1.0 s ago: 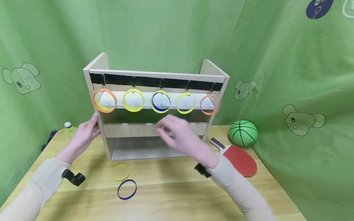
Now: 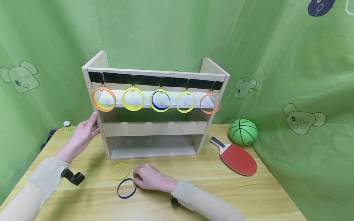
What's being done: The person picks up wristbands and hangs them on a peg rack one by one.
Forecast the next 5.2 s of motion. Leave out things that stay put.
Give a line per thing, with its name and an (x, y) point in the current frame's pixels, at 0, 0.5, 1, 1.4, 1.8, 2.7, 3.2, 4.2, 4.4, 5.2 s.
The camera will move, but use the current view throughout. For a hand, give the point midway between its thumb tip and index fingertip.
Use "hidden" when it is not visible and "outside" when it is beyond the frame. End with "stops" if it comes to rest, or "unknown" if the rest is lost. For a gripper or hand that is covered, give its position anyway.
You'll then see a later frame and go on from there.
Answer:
blue wristband: (127, 188) (128, 191) (137, 186) (150, 172) (170, 138) (187, 101) stops
right hand: (144, 178) (143, 179) (148, 175) (160, 162) (181, 129) (202, 91) (201, 93) (146, 161) (142, 166) (137, 166)

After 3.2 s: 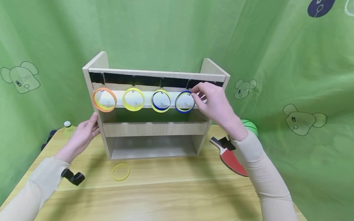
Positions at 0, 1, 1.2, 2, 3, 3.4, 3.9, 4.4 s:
yellow wristband: (121, 172) (121, 172) (121, 172) (120, 172) (155, 157) (181, 134) (209, 107) (211, 104)
right hand: (201, 94) (146, 162) (143, 166) (137, 167) (166, 147) (193, 125) (224, 97) (225, 94)

